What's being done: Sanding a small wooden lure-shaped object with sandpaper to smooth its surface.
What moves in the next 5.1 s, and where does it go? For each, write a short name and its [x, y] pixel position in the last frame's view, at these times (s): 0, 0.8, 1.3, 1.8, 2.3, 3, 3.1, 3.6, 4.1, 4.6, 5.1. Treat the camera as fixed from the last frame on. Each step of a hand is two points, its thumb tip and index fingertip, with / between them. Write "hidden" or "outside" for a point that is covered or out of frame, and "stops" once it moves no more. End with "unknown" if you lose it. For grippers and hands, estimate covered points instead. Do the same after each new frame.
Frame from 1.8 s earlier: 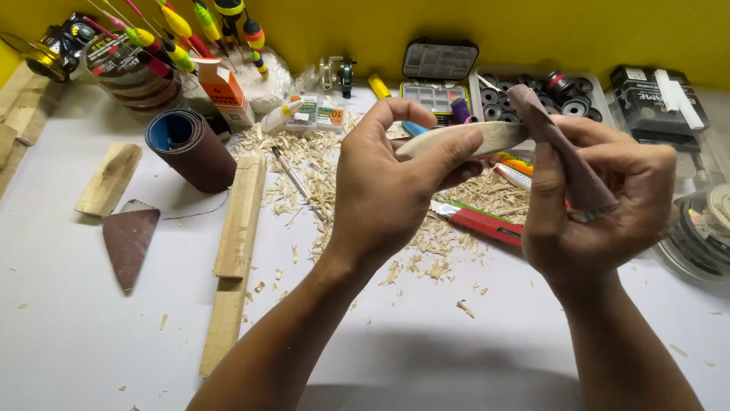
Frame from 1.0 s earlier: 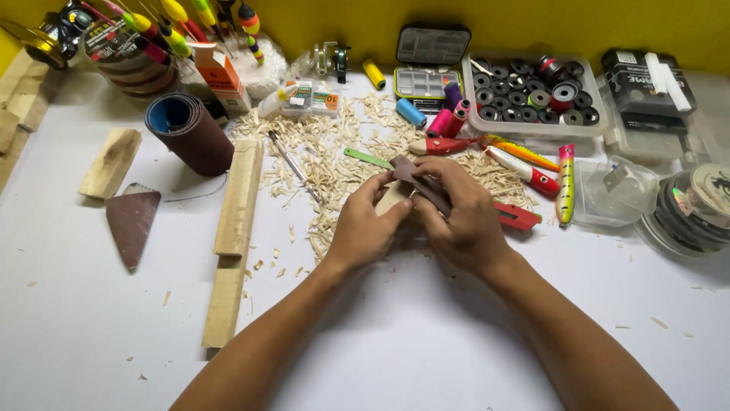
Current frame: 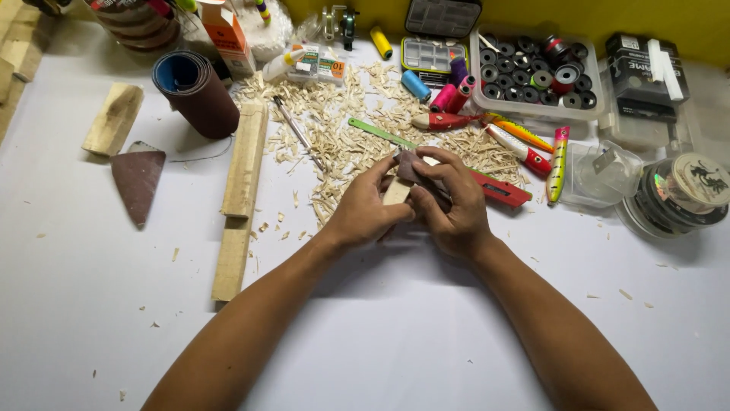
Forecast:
carved wooden lure blank: [399, 190] [400, 178] [406, 177] [408, 172] [407, 170] [404, 164] stops
folded brown sandpaper piece: [420, 175] [420, 165] [427, 159] [425, 159] [423, 159] [414, 165] [430, 149] [426, 153] [435, 154] stops
left hand: [412, 210]/[414, 155] [399, 195]/[401, 156] [408, 188]/[414, 189] [402, 188]/[418, 182] [402, 186]/[417, 183] [396, 182]/[413, 169] [400, 185]/[415, 171] [399, 184]/[414, 169] [399, 183]/[411, 163] stops
right hand: [413, 186]/[415, 166] [420, 181]/[418, 146] [429, 175]/[428, 144] [431, 176]/[425, 148] [429, 176]/[424, 150] [421, 183]/[413, 157] [438, 166]/[435, 140] [434, 171]/[428, 144] [432, 171]/[427, 146] stops

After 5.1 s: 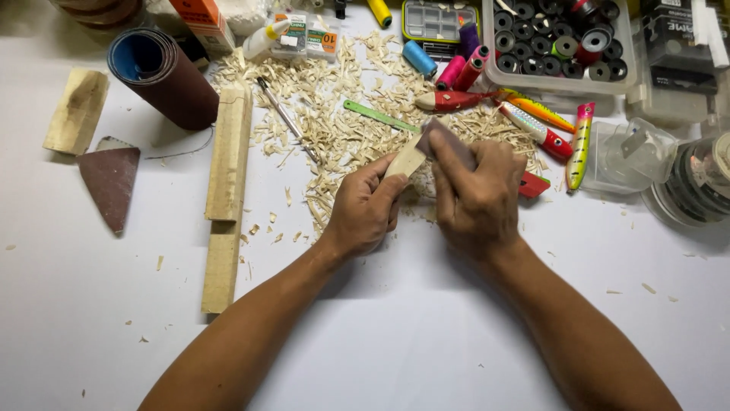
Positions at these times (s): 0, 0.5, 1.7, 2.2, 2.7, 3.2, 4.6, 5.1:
folded brown sandpaper piece: [444, 143] [440, 145] [440, 140] [424, 146] [429, 140] [421, 151] [424, 155] [425, 149]
right hand: [437, 163]/[433, 136] [430, 168]/[428, 139] [433, 156]/[442, 128] [431, 158]/[425, 141] [434, 154]/[425, 141] [426, 165]/[418, 154] [428, 177]/[415, 163] [432, 167]/[418, 152]

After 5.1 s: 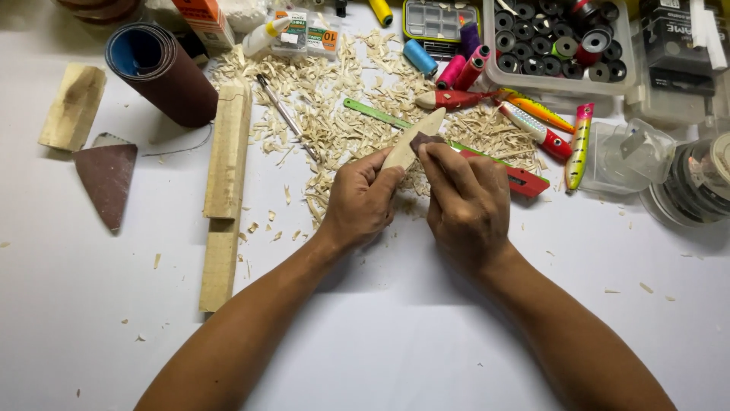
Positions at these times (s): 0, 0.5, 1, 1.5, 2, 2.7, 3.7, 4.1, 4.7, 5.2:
carved wooden lure blank: [409, 144] [409, 149] [409, 145] [406, 145] [407, 147] [408, 143] [406, 152] [409, 153] stops
folded brown sandpaper piece: [425, 146] [427, 148] [425, 148] [418, 151] [413, 155] [417, 155] [423, 149] [432, 141] [421, 148] [425, 147]
right hand: [433, 164]/[418, 149] [435, 170]/[420, 152] [433, 174]/[418, 155] [423, 176]/[410, 157] [420, 180]/[407, 162] [423, 180]/[411, 162] [429, 171]/[415, 155] [435, 159]/[422, 143] [430, 167]/[414, 154] [433, 164]/[417, 150]

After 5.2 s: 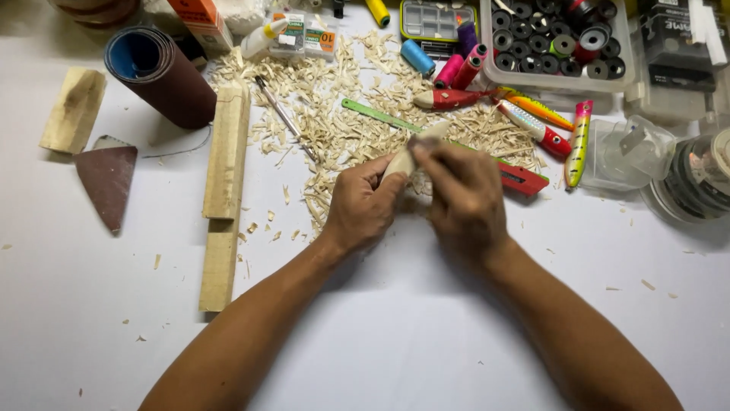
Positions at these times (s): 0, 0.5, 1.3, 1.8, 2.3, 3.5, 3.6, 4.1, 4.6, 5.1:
folded brown sandpaper piece: [423, 147] [427, 150] [444, 133] [443, 134] [439, 136] [444, 130] [431, 144] stops
left hand: [405, 176]/[418, 161] [400, 175]/[413, 161] [402, 171]/[415, 177] [398, 169]/[411, 174] [400, 173]/[412, 167] [405, 176]/[417, 166] [401, 176]/[413, 165] [404, 178]/[416, 165] [403, 182]/[417, 168] [406, 178]/[420, 176]
right hand: [431, 164]/[415, 150] [432, 169]/[417, 156] [451, 150]/[436, 134] [447, 153]/[436, 137] [445, 155]/[433, 139] [451, 142]/[439, 128] [437, 161]/[421, 146] stops

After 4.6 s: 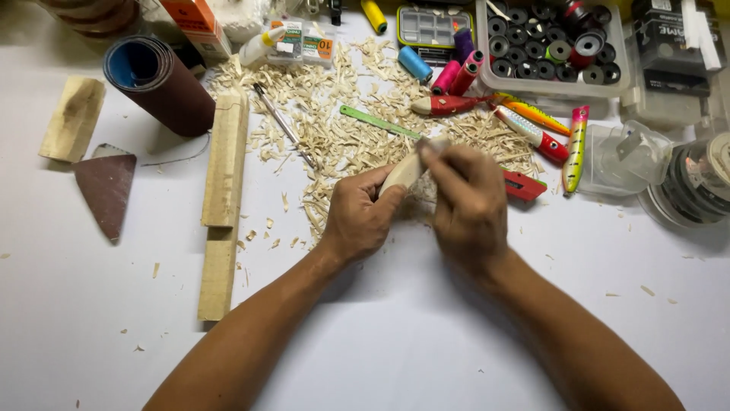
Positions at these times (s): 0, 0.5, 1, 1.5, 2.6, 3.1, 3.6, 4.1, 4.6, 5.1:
carved wooden lure blank: [406, 171] [406, 172] [409, 166] [408, 157] [409, 148] [408, 148] [412, 148] [411, 146] [410, 151] [410, 152]
folded brown sandpaper piece: [430, 150] [426, 146] [436, 139] [443, 135] [418, 163] [414, 164] [412, 171] [412, 166] [417, 163] [417, 160]
left hand: [400, 187]/[414, 173] [403, 184]/[417, 182] [400, 179]/[418, 172] [396, 176]/[408, 166] [395, 171]/[404, 185] [391, 175]/[404, 184] [393, 174]/[400, 188] [395, 174]/[401, 188] [397, 177]/[407, 185] [395, 179]/[410, 176]
right hand: [436, 166]/[419, 151] [436, 162]/[419, 149] [442, 155]/[427, 142] [447, 148]/[430, 135] [417, 181]/[405, 162] [414, 184]/[403, 167] [408, 188]/[399, 172] [411, 187]/[402, 171] [419, 179]/[409, 164] [421, 180]/[408, 163]

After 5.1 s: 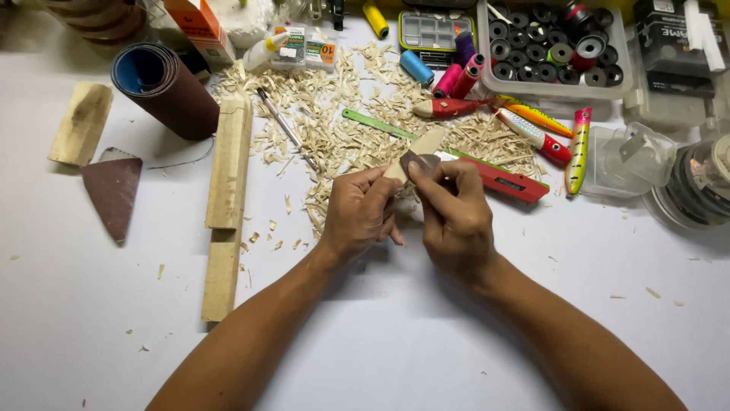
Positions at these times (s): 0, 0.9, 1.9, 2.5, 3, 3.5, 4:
carved wooden lure blank: [412, 156] [414, 167] [413, 156] [454, 109] [462, 108] [452, 106] [454, 108]
folded brown sandpaper piece: [419, 164] [444, 143] [449, 133] [509, 103] [491, 117] [481, 118] [483, 123]
left hand: [397, 183]/[411, 181] [403, 190]/[416, 184] [399, 176]/[416, 167] [449, 98]/[380, 158] [462, 113]/[403, 156] [452, 110]/[401, 151] [456, 116]/[405, 153]
right hand: [423, 185]/[410, 168] [451, 155]/[435, 142] [444, 154]/[441, 129] [494, 135]/[508, 85] [483, 162]/[488, 114] [470, 164]/[470, 118] [470, 168]/[472, 122]

